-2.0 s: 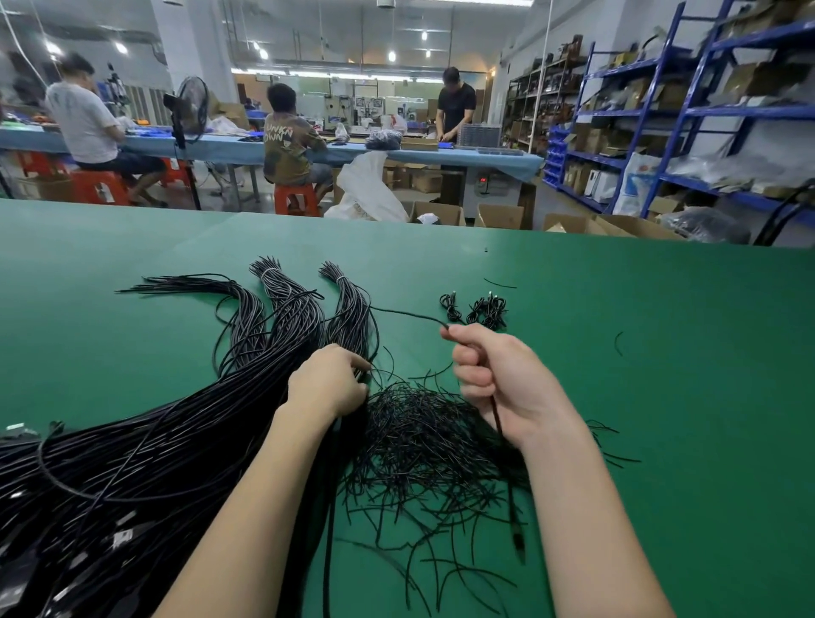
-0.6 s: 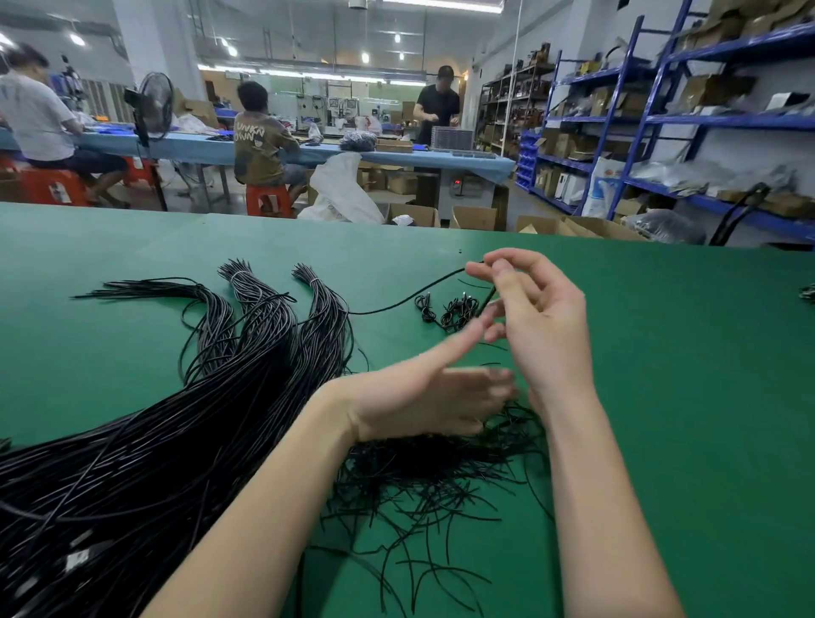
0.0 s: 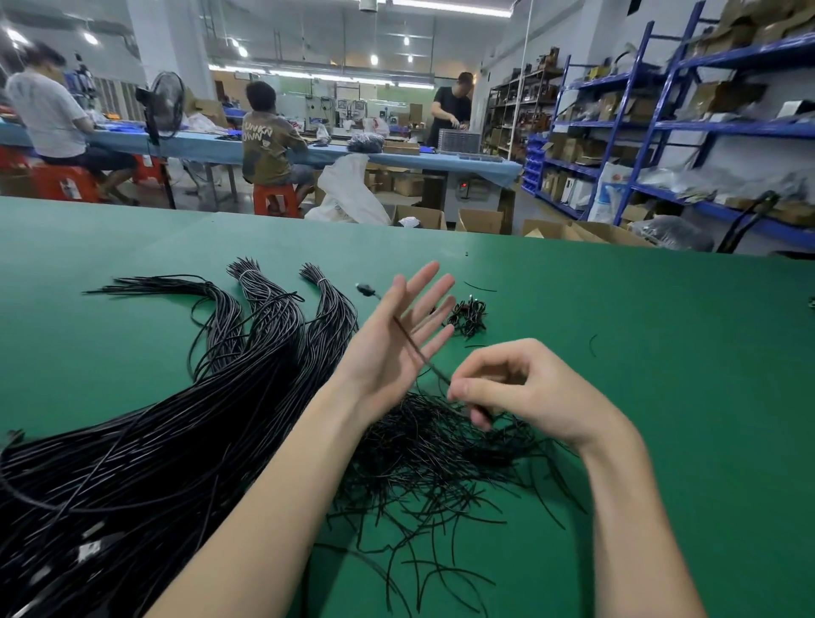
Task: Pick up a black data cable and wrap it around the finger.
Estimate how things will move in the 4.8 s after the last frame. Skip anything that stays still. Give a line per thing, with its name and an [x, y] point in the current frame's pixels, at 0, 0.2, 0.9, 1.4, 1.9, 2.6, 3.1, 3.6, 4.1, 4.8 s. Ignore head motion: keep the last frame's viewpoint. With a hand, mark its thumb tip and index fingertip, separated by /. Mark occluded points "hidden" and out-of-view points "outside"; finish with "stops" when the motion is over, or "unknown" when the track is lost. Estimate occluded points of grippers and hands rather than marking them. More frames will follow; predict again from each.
black USB data cable: [430, 366] [425, 375] [404, 390] [404, 339] [401, 383] [394, 336] [403, 387] [412, 372] [420, 366] [436, 388]
left hand: [402, 280]/[436, 272] [393, 278]/[435, 268] [458, 333]/[484, 417] [401, 276]/[454, 276] [444, 327]/[473, 404] [387, 277]/[431, 275] [444, 333]/[487, 376] [434, 334]/[458, 370] [439, 327]/[459, 345] [484, 384]/[479, 401]
right hand: [448, 387]/[452, 400] [447, 400]/[449, 413] [445, 348]/[463, 363] [422, 353]/[419, 380] [442, 379]/[444, 382] [426, 353]/[422, 376] [439, 381]/[447, 390] [452, 350]/[442, 343] [428, 356]/[430, 364] [431, 344]/[423, 339]

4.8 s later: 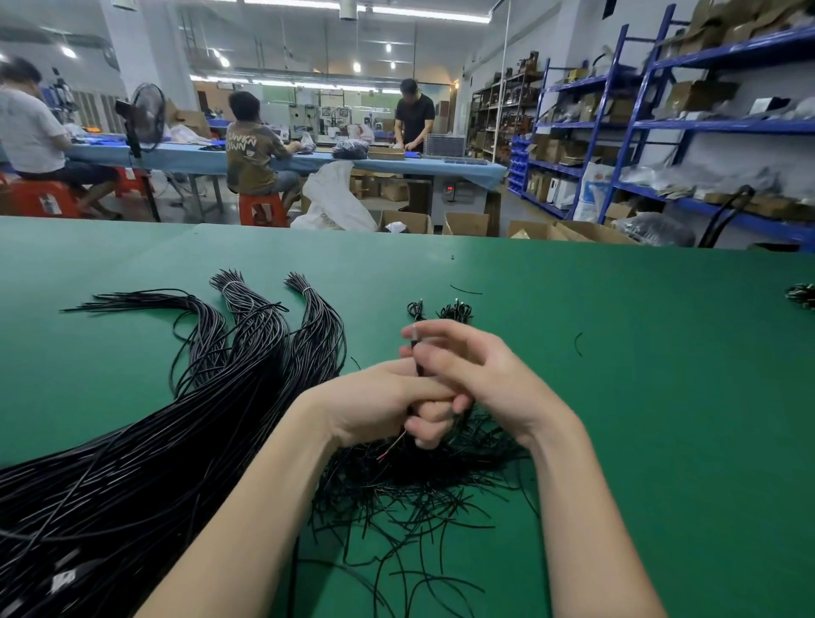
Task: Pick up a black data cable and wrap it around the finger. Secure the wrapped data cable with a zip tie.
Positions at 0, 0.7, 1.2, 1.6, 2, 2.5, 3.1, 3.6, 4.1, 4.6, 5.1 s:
black USB data cable: [418, 395] [421, 373] [414, 364] [399, 356] [391, 356] [426, 358] [425, 374] [425, 371] [445, 360] stops
left hand: [466, 389]/[461, 407] [430, 342]/[444, 361] [432, 336]/[458, 342] [410, 328]/[414, 338] [399, 322]/[403, 333] [433, 354]/[438, 366] [425, 345]/[460, 386] [430, 350]/[452, 372] [459, 375]/[443, 361] [454, 366]/[449, 360] [456, 367]/[458, 365]
right hand: [411, 351]/[404, 346] [437, 354]/[430, 342] [427, 351]/[429, 341] [400, 409]/[421, 430] [408, 435]/[414, 445] [410, 336]/[423, 339] [419, 345]/[424, 369] [420, 357]/[422, 356] [449, 343]/[458, 345] [450, 346]/[464, 350] [452, 340]/[452, 338]

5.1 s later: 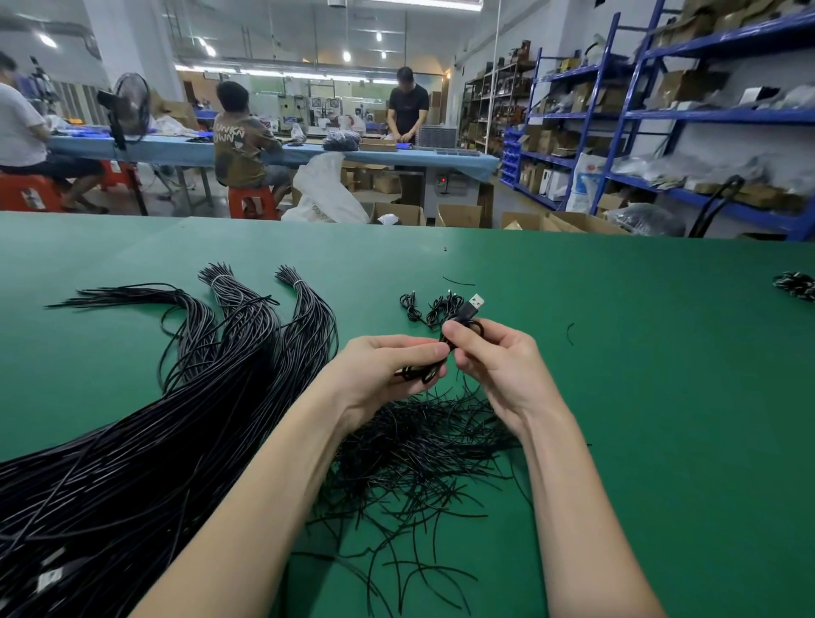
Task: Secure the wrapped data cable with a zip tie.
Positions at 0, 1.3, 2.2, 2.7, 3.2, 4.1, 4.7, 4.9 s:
black USB data cable: [441, 349] [394, 337] [397, 339] [415, 339] [424, 339] [431, 349] [417, 380] [413, 356]
black twist tie: hidden hidden [434, 330] [410, 337] [425, 348] [429, 359] [417, 378] [413, 356]
left hand: [448, 357]/[450, 355] [401, 343]/[399, 345] [401, 347]/[398, 344] [415, 353]/[410, 347] [425, 348]/[423, 342] [423, 349]/[429, 350] [416, 394]/[415, 386] [413, 361]/[410, 358]
right hand: [444, 330]/[445, 329] [410, 430]/[410, 414] [444, 337]/[435, 333] [421, 349]/[422, 348] [426, 348]/[439, 344] [430, 375]/[423, 371] [421, 372]/[418, 381] [416, 343]/[410, 349]

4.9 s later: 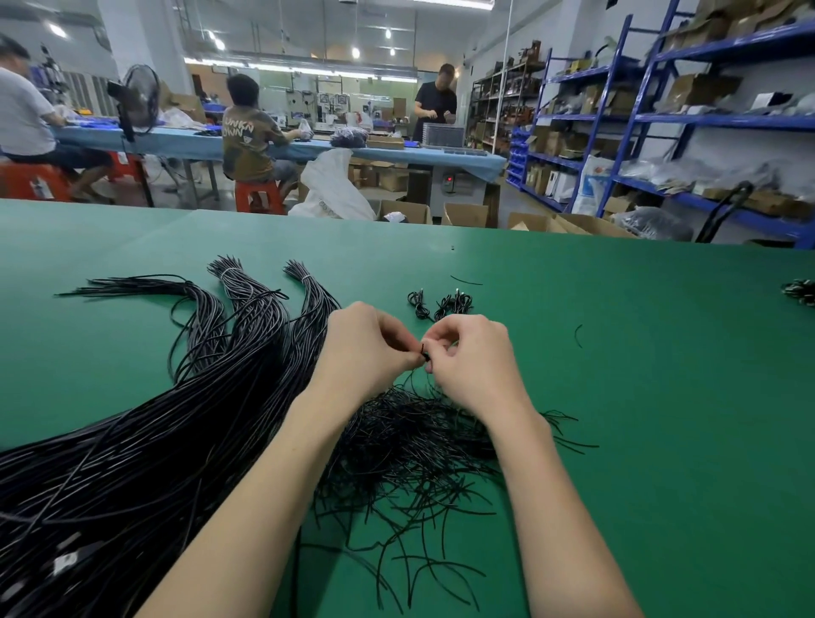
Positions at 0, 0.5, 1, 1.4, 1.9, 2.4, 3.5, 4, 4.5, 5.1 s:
black USB data cable: [424, 353] [430, 346] [424, 334] [428, 340] [424, 337] [442, 345] [436, 346] [425, 343] [424, 344] [427, 331]
black twist tie: [424, 353] [429, 339] [431, 332] [439, 330] [430, 329] [451, 344] [447, 346] [439, 344] [433, 347] [432, 328]
left hand: [423, 358]/[421, 355] [433, 350]/[423, 346] [431, 340]/[424, 326] [435, 327]/[428, 319] [432, 336]/[436, 342] [444, 355]/[445, 332] [441, 349]/[439, 340] [429, 347]/[428, 339] [429, 344]/[425, 334] [427, 331]/[428, 327]
right hand: [426, 340]/[421, 346] [436, 347]/[433, 346] [433, 336]/[434, 336] [442, 333]/[442, 338] [433, 329]/[433, 331] [449, 336]/[445, 342] [455, 342]/[446, 351] [446, 333]/[445, 338] [435, 352]/[434, 360] [438, 327]/[435, 344]

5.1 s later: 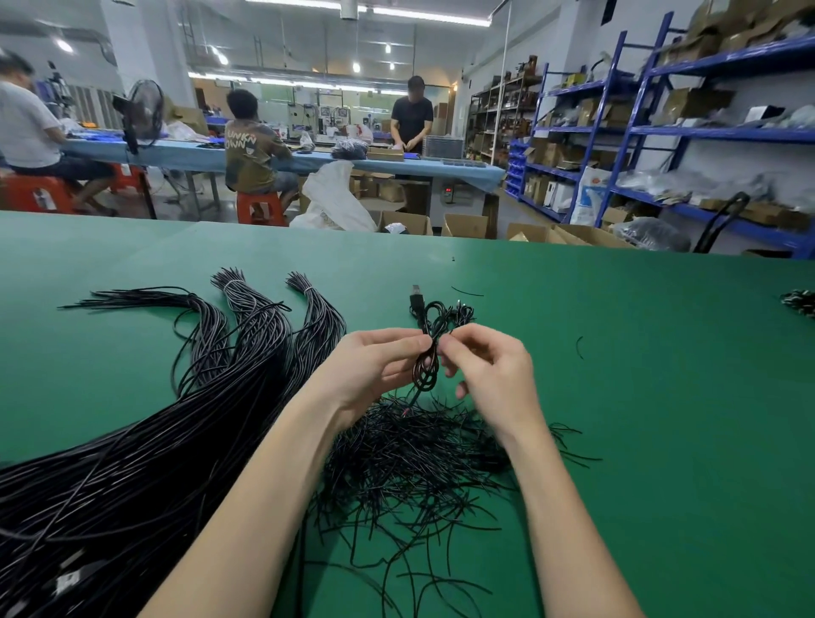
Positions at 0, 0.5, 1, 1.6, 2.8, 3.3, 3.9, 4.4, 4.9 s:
black USB data cable: [430, 344] [422, 338] [420, 344] [435, 353] [420, 348] [442, 352] [461, 315] [467, 322] [464, 323]
left hand: [431, 345]/[432, 340] [425, 342]/[428, 338] [425, 343]/[430, 340] [436, 353]/[444, 348] [430, 348]/[414, 345] [408, 346]/[413, 346] [401, 348]/[410, 351] [400, 347]/[409, 352] [409, 350]/[416, 355]
right hand: [442, 341]/[438, 357] [435, 342]/[439, 328] [439, 357]/[436, 354] [446, 350]/[445, 348] [428, 358]/[428, 344] [442, 363]/[447, 352] [470, 323]/[471, 313] [471, 340]/[478, 319] [457, 329]/[465, 310]

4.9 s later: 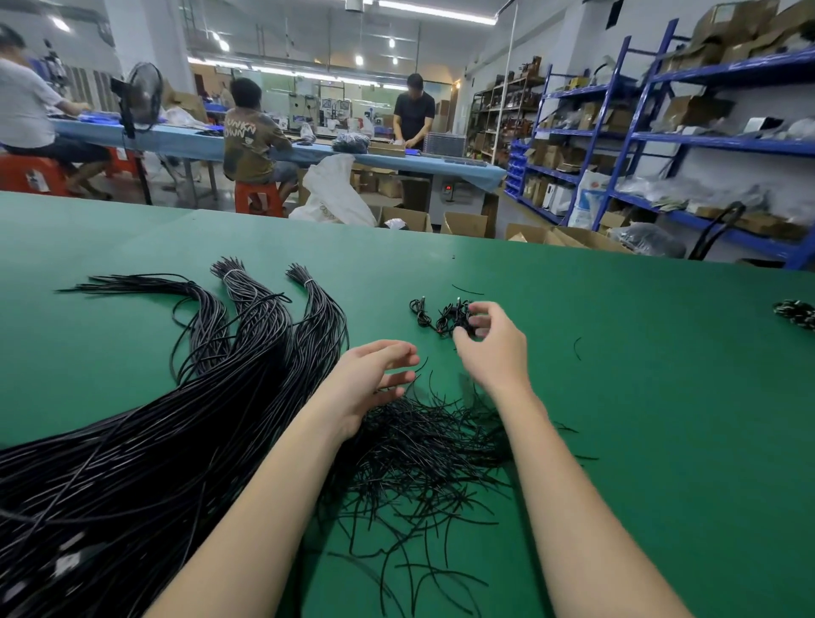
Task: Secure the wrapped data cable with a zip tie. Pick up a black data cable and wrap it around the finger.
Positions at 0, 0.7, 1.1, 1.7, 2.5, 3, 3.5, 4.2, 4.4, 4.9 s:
black USB data cable: hidden hidden hidden [339, 383] [362, 407] [422, 321] [487, 274] [468, 355] [466, 371] [432, 368]
left hand: [411, 346]/[418, 351] [339, 380]/[329, 373] [330, 370]/[318, 372] [344, 359]/[334, 383] [345, 386]/[341, 351] [333, 383]/[339, 349] [346, 377]/[339, 351] [408, 281]/[427, 283] [396, 287]/[435, 285] [389, 262]/[456, 264]
right hand: [459, 326]/[467, 308] [421, 391]/[411, 387] [412, 385]/[401, 388] [359, 378]/[360, 388] [361, 392]/[356, 411] [439, 327]/[415, 338] [492, 293]/[465, 297] [487, 344]/[475, 356] [482, 359]/[513, 366] [440, 379]/[441, 425]

